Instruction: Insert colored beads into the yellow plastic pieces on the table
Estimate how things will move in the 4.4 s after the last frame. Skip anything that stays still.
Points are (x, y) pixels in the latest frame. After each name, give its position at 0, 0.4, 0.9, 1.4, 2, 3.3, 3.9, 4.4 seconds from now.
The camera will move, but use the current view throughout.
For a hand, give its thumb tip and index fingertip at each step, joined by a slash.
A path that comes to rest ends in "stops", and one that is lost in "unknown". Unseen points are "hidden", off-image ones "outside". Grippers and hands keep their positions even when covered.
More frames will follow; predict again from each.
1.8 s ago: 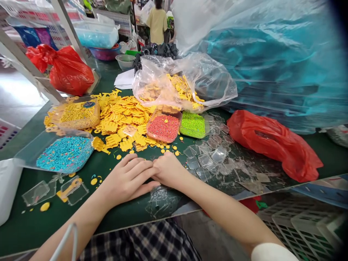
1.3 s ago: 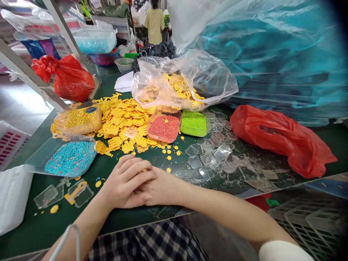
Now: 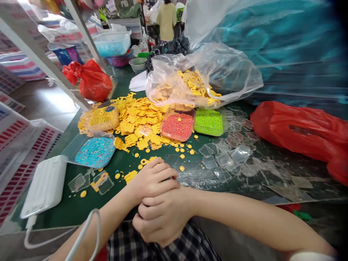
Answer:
yellow slotted plastic piece with ring handle: (130, 176) (130, 176) (130, 176) (130, 176) (151, 165) stops
left hand: (174, 176)/(173, 183) (142, 150)/(144, 154) (137, 150)/(141, 157) (136, 149)/(142, 151) (91, 147)/(90, 149) (153, 156)/(151, 157) (150, 152)/(153, 152) (95, 151)/(99, 154)
right hand: (150, 247)/(146, 231) (148, 235)/(146, 215) (150, 221)/(148, 201) (150, 192)/(150, 186) (157, 170)/(155, 167) (157, 169)/(161, 161) (158, 168)/(160, 161) (157, 168)/(158, 161)

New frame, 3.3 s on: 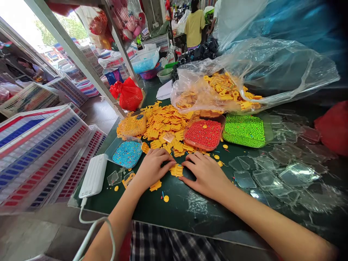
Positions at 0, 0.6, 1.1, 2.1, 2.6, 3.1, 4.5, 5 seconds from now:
left hand: (176, 163)/(174, 163) (172, 158)/(175, 158) (127, 152)/(130, 154) (141, 126)/(139, 127) (158, 137)/(158, 138) (182, 168)/(181, 169) (189, 161)/(187, 162) (178, 158)/(176, 159)
right hand: (180, 176)/(184, 169) (180, 176)/(183, 169) (179, 175)/(181, 168) (180, 171)/(180, 166) (180, 174)/(182, 171) (181, 177)/(187, 174) (209, 147)/(211, 148) (214, 142)/(217, 148)

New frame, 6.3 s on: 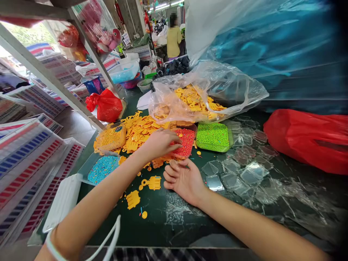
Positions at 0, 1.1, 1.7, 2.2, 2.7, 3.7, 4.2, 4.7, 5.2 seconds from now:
left hand: (179, 146)/(176, 146) (158, 162)/(155, 165) (158, 186)/(158, 187) (151, 181)/(154, 181) (168, 152)/(165, 153) (222, 144)/(218, 144) (214, 145)/(214, 143) (194, 140)/(193, 142) (155, 190)/(158, 189)
right hand: (177, 163)/(180, 172) (168, 177)/(171, 185) (166, 194)/(168, 201) (166, 195)/(167, 203) (164, 205)/(168, 209) (156, 205)/(161, 200) (158, 203)/(161, 198) (163, 195)/(165, 196) (167, 196)/(167, 202)

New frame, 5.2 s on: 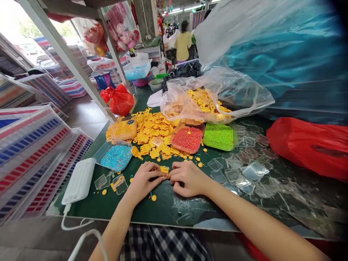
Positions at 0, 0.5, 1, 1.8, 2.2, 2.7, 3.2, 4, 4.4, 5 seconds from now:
clear square plastic cover: hidden hidden hidden hidden (214, 165) (214, 163) (208, 162) (164, 170) stops
left hand: (165, 177)/(166, 177) (164, 175)/(167, 174) (165, 177)/(171, 174) (164, 176)/(168, 172) (162, 175)/(167, 171) (162, 176)/(168, 175) (154, 172)/(160, 174) (166, 179)/(165, 166) (161, 175)/(164, 163) (162, 175)/(164, 163)
right hand: (176, 182)/(176, 188) (176, 182)/(175, 187) (175, 181)/(175, 186) (176, 181)/(174, 187) (175, 176)/(176, 179) (212, 169)/(218, 163) (203, 163)/(211, 166) (164, 172)/(169, 167) (167, 177)/(165, 166) (167, 175)/(166, 165)

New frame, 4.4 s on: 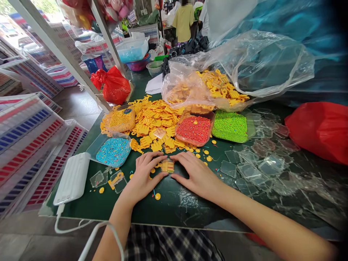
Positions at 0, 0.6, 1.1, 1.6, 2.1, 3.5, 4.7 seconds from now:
yellow slotted plastic piece with ring handle: (167, 166) (167, 166) (167, 165) (167, 166) (167, 166) (226, 98) hidden
clear square plastic cover: (168, 166) (168, 165) (167, 165) (166, 166) (166, 167) (227, 98) hidden
left hand: (165, 171)/(168, 158) (166, 171)/(168, 158) (165, 170)/(166, 159) (163, 169)/(166, 160) (165, 168)/(165, 162) (155, 156)/(155, 154) (164, 156)/(167, 144)
right hand: (172, 174)/(169, 161) (171, 171)/(170, 160) (171, 171)/(169, 161) (170, 171)/(170, 162) (169, 172)/(171, 163) (210, 107)/(218, 102) (185, 165)/(174, 168)

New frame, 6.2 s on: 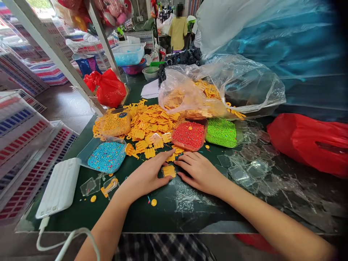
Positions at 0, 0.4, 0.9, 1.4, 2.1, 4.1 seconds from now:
yellow slotted plastic piece: (169, 171) (168, 173) (179, 175) (178, 183) stops
clear tray of red beads: (189, 135) (189, 135) (189, 135) (189, 135) (189, 135) (159, 149)
left hand: (170, 176)/(177, 151) (157, 157)/(160, 140) (164, 158)/(167, 156) (183, 178)/(179, 176) (173, 159)/(174, 151) (200, 158)/(197, 156)
right hand: (178, 172)/(174, 166) (173, 184)/(168, 175) (185, 162)/(180, 168) (187, 157)/(183, 158) (190, 147)/(190, 145) (174, 188)/(176, 180)

